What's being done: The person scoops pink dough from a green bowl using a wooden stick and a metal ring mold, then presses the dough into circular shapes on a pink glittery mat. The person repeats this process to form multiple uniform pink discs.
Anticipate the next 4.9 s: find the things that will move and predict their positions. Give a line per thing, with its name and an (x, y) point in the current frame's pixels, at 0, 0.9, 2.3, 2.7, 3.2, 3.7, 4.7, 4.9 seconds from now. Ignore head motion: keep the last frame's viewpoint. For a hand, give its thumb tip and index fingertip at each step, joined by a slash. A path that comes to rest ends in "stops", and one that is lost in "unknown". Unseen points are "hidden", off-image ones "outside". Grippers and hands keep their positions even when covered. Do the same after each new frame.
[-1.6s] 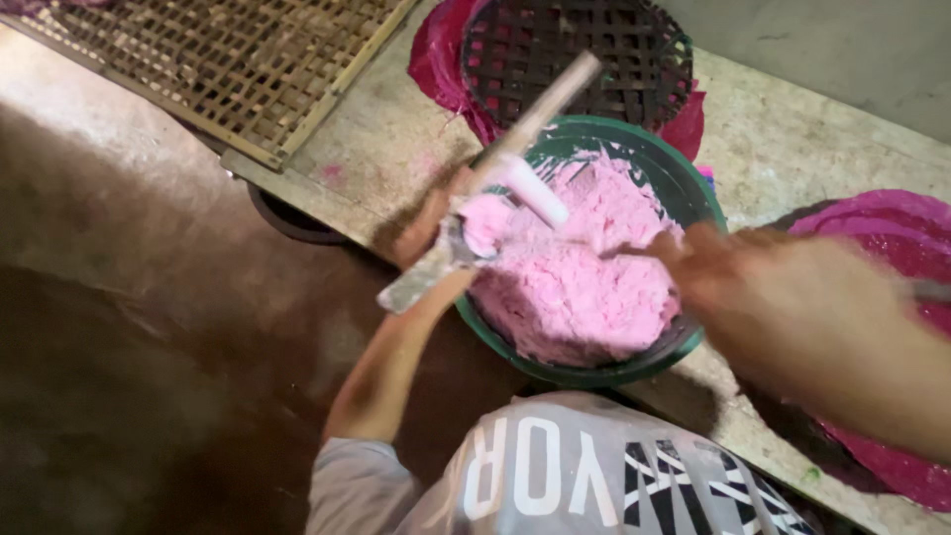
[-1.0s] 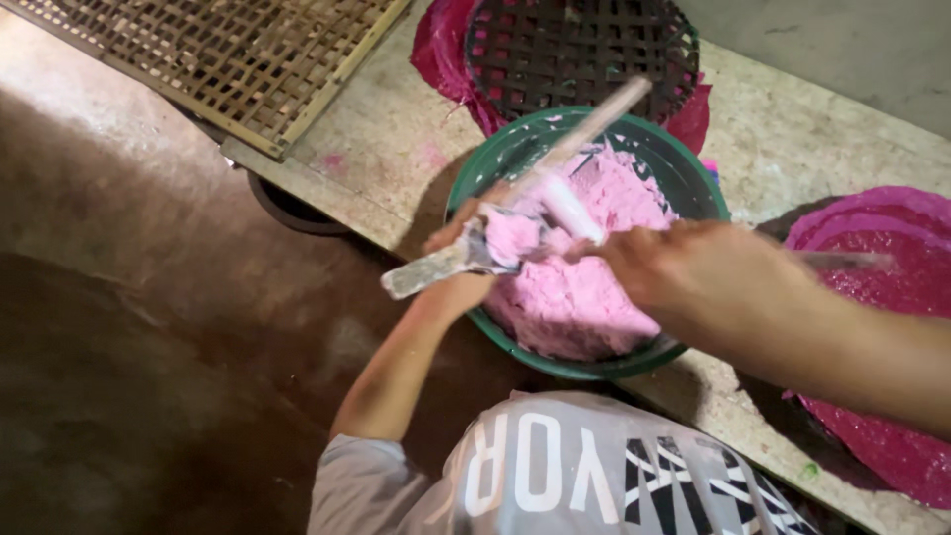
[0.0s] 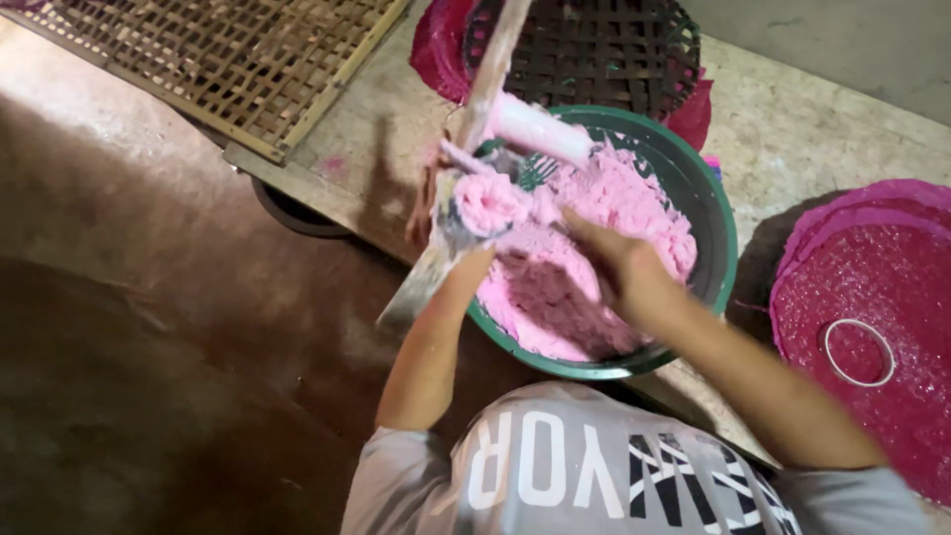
wooden dough press with brass nozzle: (478, 205) (471, 151) outside outside outside outside outside outside
long metal fork: (532, 205) (549, 210) (603, 228) stops
left hand: (501, 202)/(479, 163) (483, 189)/(480, 171) outside outside (908, 184)/(939, 157) (839, 171)/(868, 165) (891, 164)/(925, 165) (885, 155)/(922, 158)
right hand: (595, 265)/(566, 209) (592, 256)/(580, 221) outside outside outside outside outside outside

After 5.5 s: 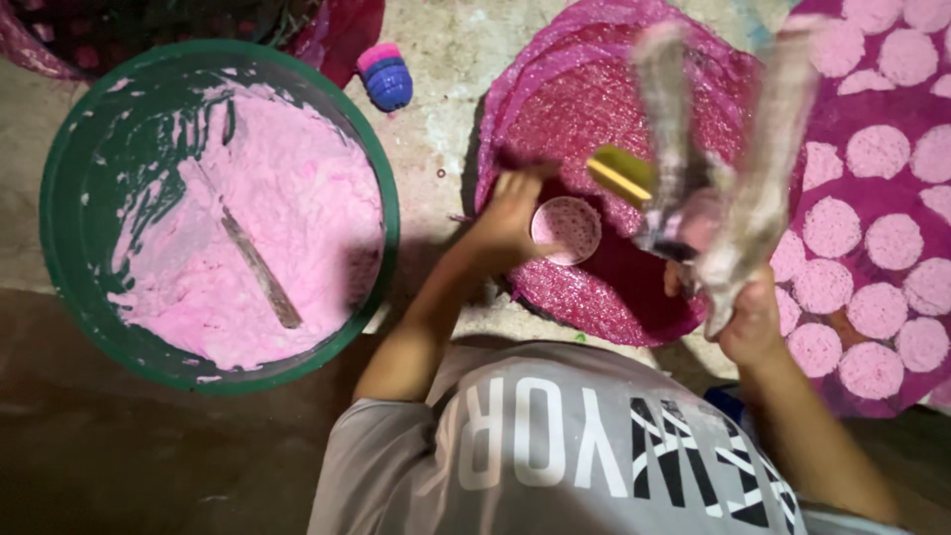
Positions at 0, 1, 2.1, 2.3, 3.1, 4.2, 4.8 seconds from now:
wooden dough press with brass nozzle: (710, 215) (795, 259) (558, 143) (537, 150) (543, 156) (622, 104) (766, 215)
white ring mold: (566, 230) (567, 159) (527, 180) (527, 180) (527, 180) (542, 181) (534, 171)
left hand: (564, 235)/(559, 159) (572, 187)/(564, 103) (393, 55)/(432, 69) (381, 68)/(415, 84) (398, 65)/(429, 88) (538, 155)/(558, 128) (527, 195)/(551, 162)
right hand: (759, 286)/(679, 270) (829, 341)/(738, 285) (615, 140)/(644, 206) (591, 153)/(624, 213) (594, 156)/(619, 210) (680, 128)/(664, 173) (779, 277)/(716, 270)

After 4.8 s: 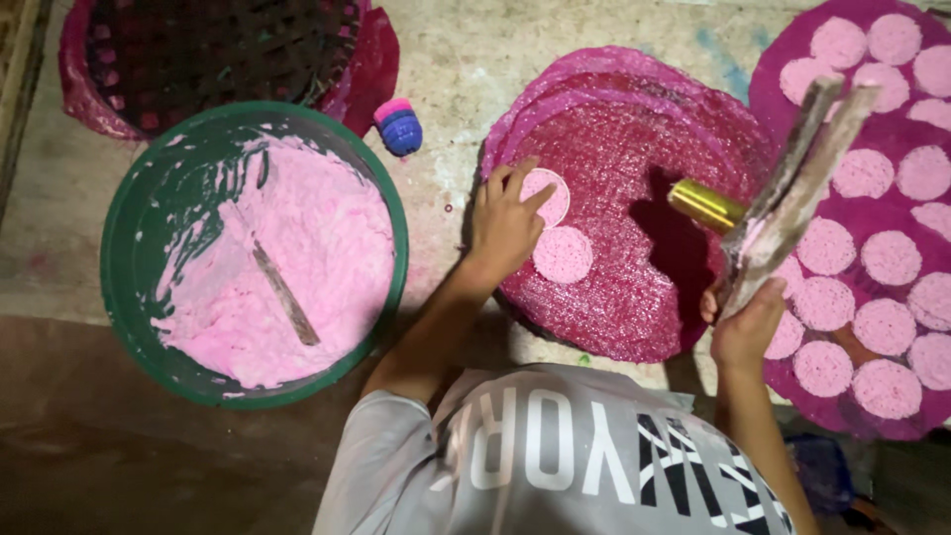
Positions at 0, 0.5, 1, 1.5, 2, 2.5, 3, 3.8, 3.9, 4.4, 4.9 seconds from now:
wooden dough press with brass nozzle: (765, 223) (807, 250) (834, 265) (698, 480) outside (173, 406) (90, 356) (64, 360) (26, 358) (163, 348) (125, 361)
long metal fork: (275, 281) (275, 281) (275, 281) (275, 281) (275, 281) (275, 281) (286, 216) (271, 282) (258, 295) (247, 320) (207, 357)
white ring mold: (541, 198) (536, 201) (604, 146) (582, 154) stops
left hand: (534, 218)/(553, 187) (536, 241)/(529, 155) (652, 217)/(671, 94) (664, 462)/(685, 444) (516, 531)/(531, 487) (196, 443)/(240, 418) (136, 349)/(106, 338) (101, 352)/(65, 339) (57, 353)/(20, 341) (187, 347)/(145, 304) (150, 354)/(98, 311)
right hand: (785, 282)/(725, 281) (817, 316)/(756, 301) (820, 329)/(772, 319) outside/(813, 468) outside (224, 295)/(172, 286) (305, 222)/(298, 214) (299, 303)/(249, 286) (296, 301)/(255, 287) (193, 363)/(165, 339) (132, 396)/(98, 369)

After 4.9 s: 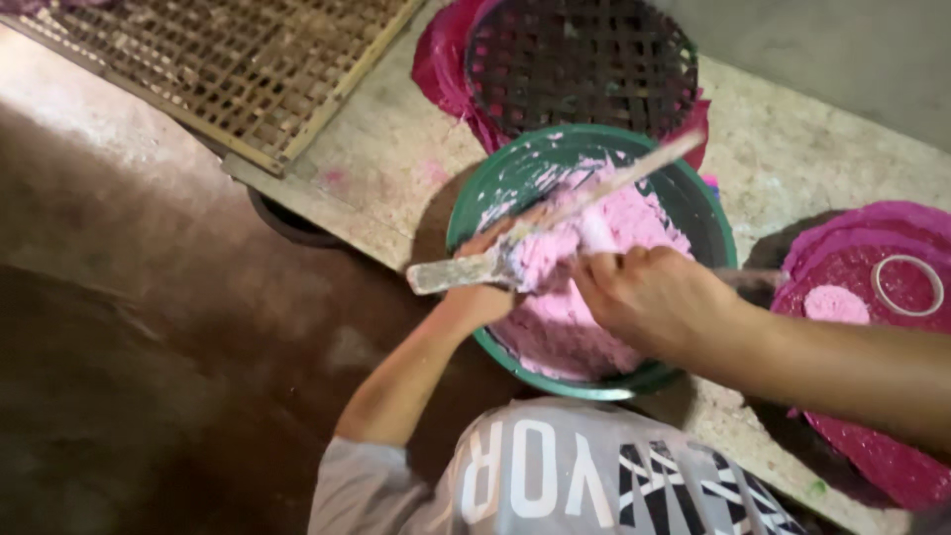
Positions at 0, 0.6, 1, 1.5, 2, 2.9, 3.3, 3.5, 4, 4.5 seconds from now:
wooden dough press with brass nozzle: (523, 256) (516, 240) (471, 188) (478, 183) (516, 238) (487, 237) (505, 242) (431, 199) (463, 194) (460, 204)
long metal fork: (698, 273) (636, 265) (549, 248) (559, 251) (680, 247) (605, 238) (681, 271) (606, 226) (564, 214) (609, 137)
left hand: (538, 260)/(541, 208) (511, 238)/(513, 181) (496, 203)/(467, 146) (498, 177)/(442, 120) (525, 257)/(522, 187) (502, 231)/(491, 172) (515, 246)/(499, 175) (471, 209)/(440, 160) (487, 203)/(454, 140) (458, 243)/(458, 202)
right hand: (613, 277)/(589, 244) (645, 300)/(616, 265) (586, 281)/(558, 228) (592, 281)/(578, 245) (605, 271)/(584, 243) (704, 285)/(656, 246) (584, 267)/(568, 242) (657, 255)/(628, 220) (590, 259)/(577, 232) (655, 179)/(637, 149)

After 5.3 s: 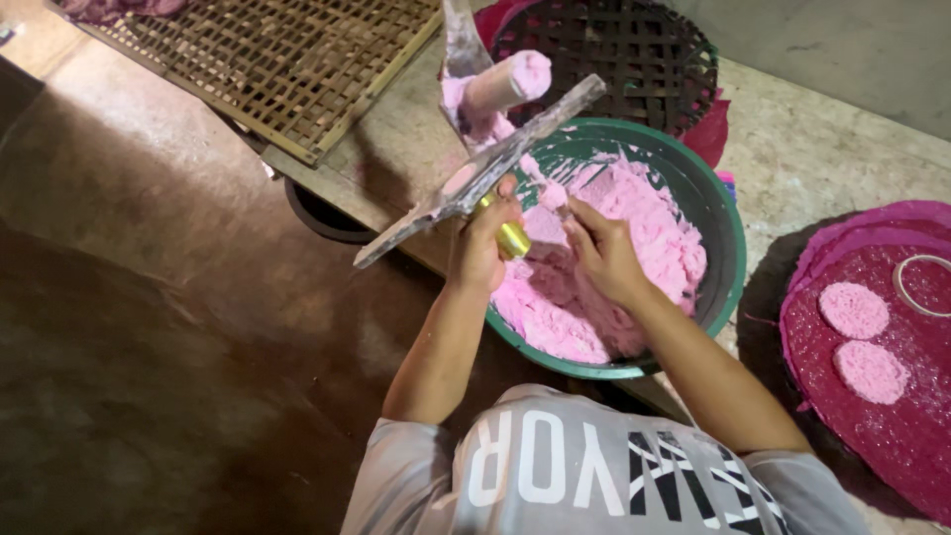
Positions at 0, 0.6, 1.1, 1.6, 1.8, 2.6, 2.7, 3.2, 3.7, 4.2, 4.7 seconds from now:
wooden dough press with brass nozzle: (478, 166) (472, 156) (661, 275) (876, 445) (933, 434) outside outside outside outside outside outside
long metal fork: (559, 204) (555, 197) (571, 220) stops
white ring mold: (927, 285) (927, 285) (927, 285) (927, 285) (927, 285) (927, 285) (927, 285) (927, 285) (899, 307) (858, 314) (858, 314)
round tray with glittery pink mat: (899, 349) (899, 349) (899, 349) (899, 349) (899, 349) (862, 316) (848, 314) (932, 290) stops
left hand: (516, 206)/(508, 190) (494, 197)/(495, 195) (613, 332)/(631, 312) (826, 451)/(843, 430) (894, 451)/(895, 434) (754, 224)/(766, 214) (735, 249)/(742, 233) (837, 324)/(862, 296) (877, 343)/(899, 329) (933, 205)/outside (871, 172)/(902, 156)
right hand: (568, 224)/(563, 197) (571, 211)/(566, 188) (765, 211)/(761, 129) outside outside outside outside outside outside outside outside

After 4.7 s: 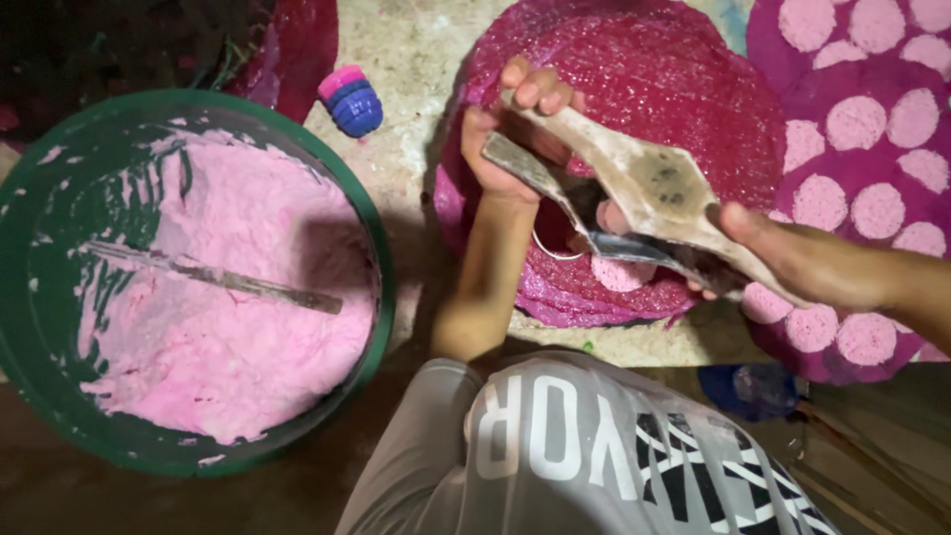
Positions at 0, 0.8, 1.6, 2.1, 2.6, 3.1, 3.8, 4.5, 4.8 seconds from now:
wooden dough press with brass nozzle: (639, 205) (620, 180) (620, 180) (674, 178) (805, 193) (640, 195) (596, 138) (597, 131) (579, 116)
white ring mold: (562, 227) (562, 227) (562, 227) (562, 227) (570, 160) (563, 168) stops
left hand: (488, 117)/(507, 85) (484, 77)/(516, 73) (495, 71)/(518, 65) (546, 197)/(545, 134) (575, 210)/(557, 95) (493, 61)/(579, 48) (470, 55)/(484, 69) (472, 40)/(486, 56) (454, 19)/(472, 39)
right hand: (722, 214)/(685, 244) (685, 206)/(692, 241) (680, 198)/(690, 257) (747, 264)/(684, 257) (863, 298)/(756, 238) (701, 206)/(669, 252) (651, 137)/(679, 195) (646, 130)/(668, 190) (636, 116)/(660, 176)

